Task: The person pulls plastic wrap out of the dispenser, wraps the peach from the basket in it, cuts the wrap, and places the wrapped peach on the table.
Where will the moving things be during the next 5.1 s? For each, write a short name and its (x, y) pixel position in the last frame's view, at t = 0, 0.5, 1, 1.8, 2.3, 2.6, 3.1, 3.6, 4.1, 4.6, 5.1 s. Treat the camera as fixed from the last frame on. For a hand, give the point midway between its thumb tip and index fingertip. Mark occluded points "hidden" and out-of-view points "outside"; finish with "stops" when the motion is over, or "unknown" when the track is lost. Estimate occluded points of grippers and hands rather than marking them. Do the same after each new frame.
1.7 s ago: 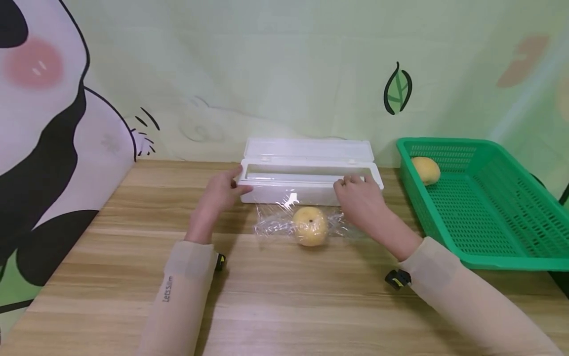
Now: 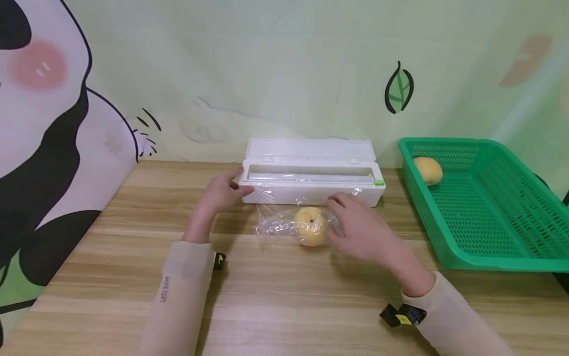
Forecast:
yellow and pink peach: (310, 226) (311, 225) (309, 228) (312, 237) (309, 230) (309, 225) (307, 219) (307, 219) (306, 213) (305, 206) (304, 203)
clear plastic wrap sheet: (307, 220) (305, 220) (301, 222) (310, 236) (307, 230) (306, 227) (304, 218) (303, 216) (304, 211) (304, 203) (304, 201)
left hand: (248, 177) (247, 178) (255, 174) (299, 230) (300, 227) (300, 217) (294, 209) (288, 205) (288, 196) (291, 186) (291, 178)
right hand: (320, 211) (309, 224) (307, 223) (305, 226) (304, 212) (303, 218) (302, 219) (301, 219) (299, 211) (301, 206) (301, 205)

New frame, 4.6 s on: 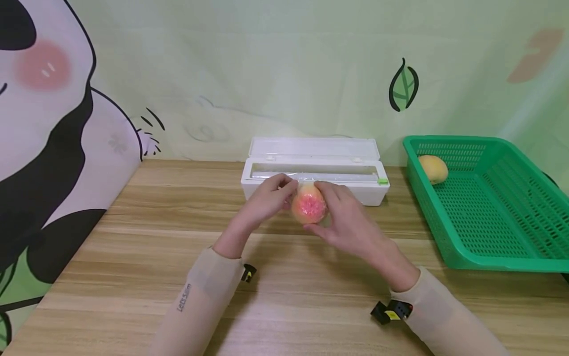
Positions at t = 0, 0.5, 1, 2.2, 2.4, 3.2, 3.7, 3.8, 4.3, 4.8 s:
yellow and pink peach: (309, 205) (307, 202) (306, 201) (311, 200) (308, 193) (312, 184) (320, 189) (322, 189) (325, 196) (322, 197)
clear plastic wrap sheet: (307, 203) (306, 200) (306, 200) (314, 200) (315, 193) (318, 183) (325, 186) (325, 186) (326, 192) (323, 195)
left hand: (294, 185) (294, 177) (297, 177) (308, 193) (305, 185) (307, 176) (317, 182) (318, 183) (318, 190) (317, 195)
right hand: (304, 206) (304, 204) (303, 204) (309, 198) (324, 187) (331, 180) (337, 180) (338, 180) (336, 183) (330, 181)

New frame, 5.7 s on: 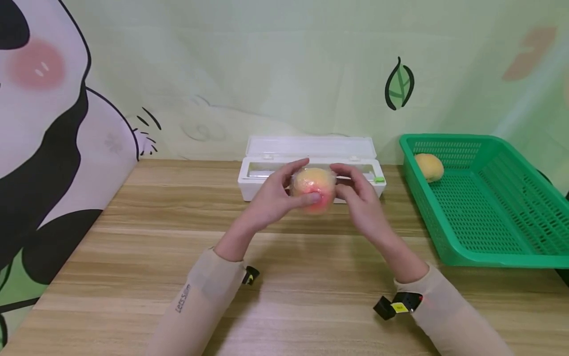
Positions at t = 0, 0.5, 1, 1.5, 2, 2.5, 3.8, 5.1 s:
yellow and pink peach: (314, 190) (313, 191) (316, 193) (313, 188) (308, 190) (275, 189) (173, 185) (172, 188)
clear plastic wrap sheet: (314, 189) (313, 191) (316, 193) (313, 188) (308, 190) (275, 189) (173, 185) (172, 188)
left hand: (310, 181) (309, 184) (310, 180) (310, 180) (307, 186) (276, 185) (179, 175) (181, 178)
right hand: (324, 177) (306, 192) (309, 192) (313, 189) (312, 193) (327, 206) (354, 183) (351, 172)

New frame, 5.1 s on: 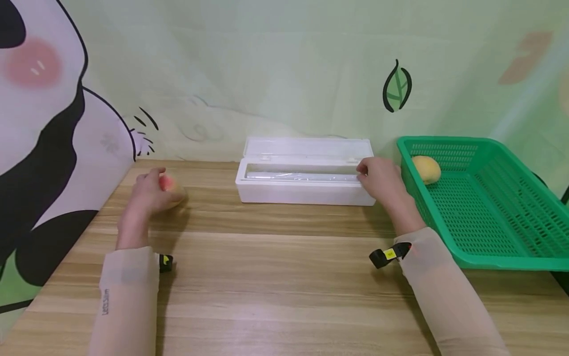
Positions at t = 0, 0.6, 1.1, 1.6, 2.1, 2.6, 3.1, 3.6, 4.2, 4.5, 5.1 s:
clear plastic wrap sheet: (302, 177) (302, 177) (307, 177) (309, 177) (309, 172) (310, 169) (311, 171) (311, 170) (310, 166) (310, 165) (312, 161)
left hand: (179, 179) (223, 165) (260, 171) (263, 171) (261, 163) (261, 161) (261, 171) (262, 169) (260, 158) (259, 154) (259, 145)
right hand: (349, 173) (346, 176) (346, 176) (348, 175) (350, 166) (348, 163) (347, 168) (349, 168) (351, 162) (352, 159) (357, 153)

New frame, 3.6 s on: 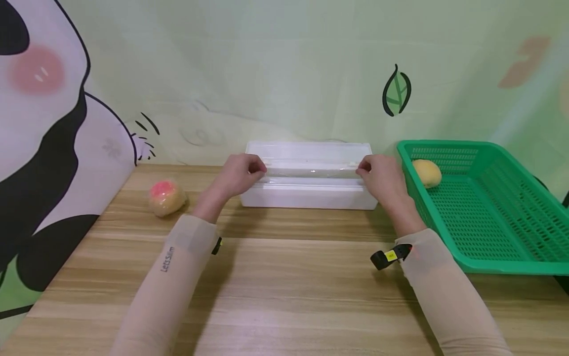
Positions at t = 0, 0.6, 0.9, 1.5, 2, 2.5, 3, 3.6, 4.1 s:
clear plastic wrap sheet: (311, 174) (311, 170) (310, 169) (312, 165) (312, 163) stops
left hand: (263, 173) (261, 162) (259, 157) (259, 149) (257, 144) (255, 141) (252, 135) (249, 133) (246, 136)
right hand: (350, 172) (352, 165) (352, 162) (357, 156) (359, 153) (362, 152) (365, 148) (368, 146) (371, 148)

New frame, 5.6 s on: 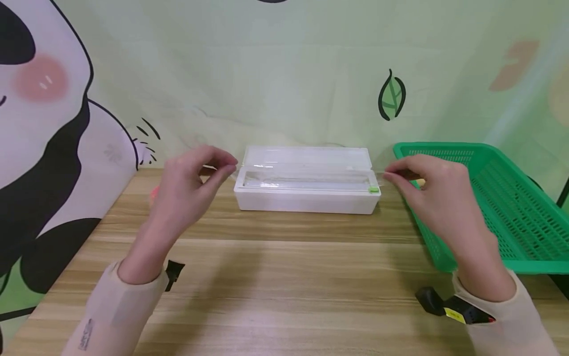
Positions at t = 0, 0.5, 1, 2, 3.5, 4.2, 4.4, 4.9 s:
clear plastic wrap sheet: (309, 178) (309, 195) (307, 214) (307, 234) (305, 240) stops
left hand: (236, 168) (236, 198) (237, 224) (238, 259) (235, 267) (241, 273) (240, 273) (240, 265)
right hand: (374, 175) (373, 203) (366, 233) (360, 269) (360, 277) (361, 291) (362, 295) (371, 283)

